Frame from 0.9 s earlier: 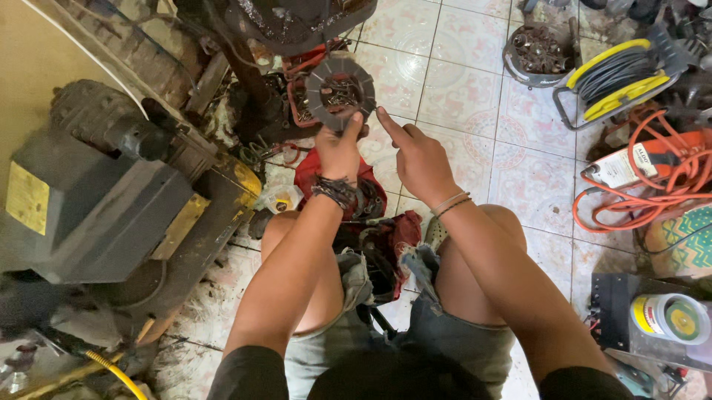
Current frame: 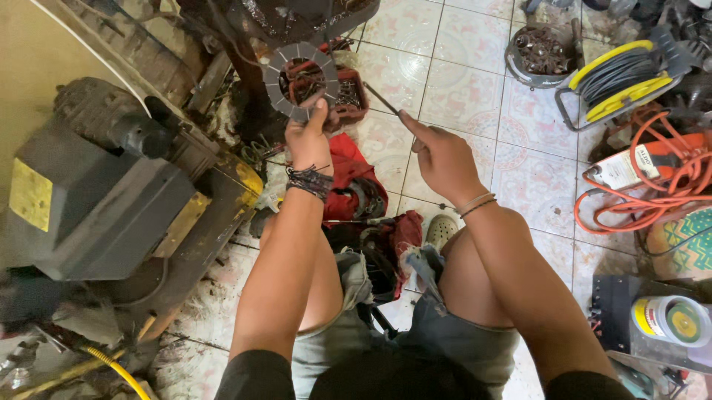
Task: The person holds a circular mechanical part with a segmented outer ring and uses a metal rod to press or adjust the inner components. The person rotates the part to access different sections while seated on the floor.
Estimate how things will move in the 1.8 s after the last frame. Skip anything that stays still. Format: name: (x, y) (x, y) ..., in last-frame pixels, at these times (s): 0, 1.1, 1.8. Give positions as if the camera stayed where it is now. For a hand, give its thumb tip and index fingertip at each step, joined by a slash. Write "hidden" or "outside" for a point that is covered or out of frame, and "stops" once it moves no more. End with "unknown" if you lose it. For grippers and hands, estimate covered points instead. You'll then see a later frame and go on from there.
segmented metal clutch ring: (300, 81) (345, 86) (327, 87)
thin metal rod: (414, 124) (415, 126) (442, 143)
left hand: (319, 109)/(319, 103) (354, 113)/(357, 108) (334, 107)/(336, 104)

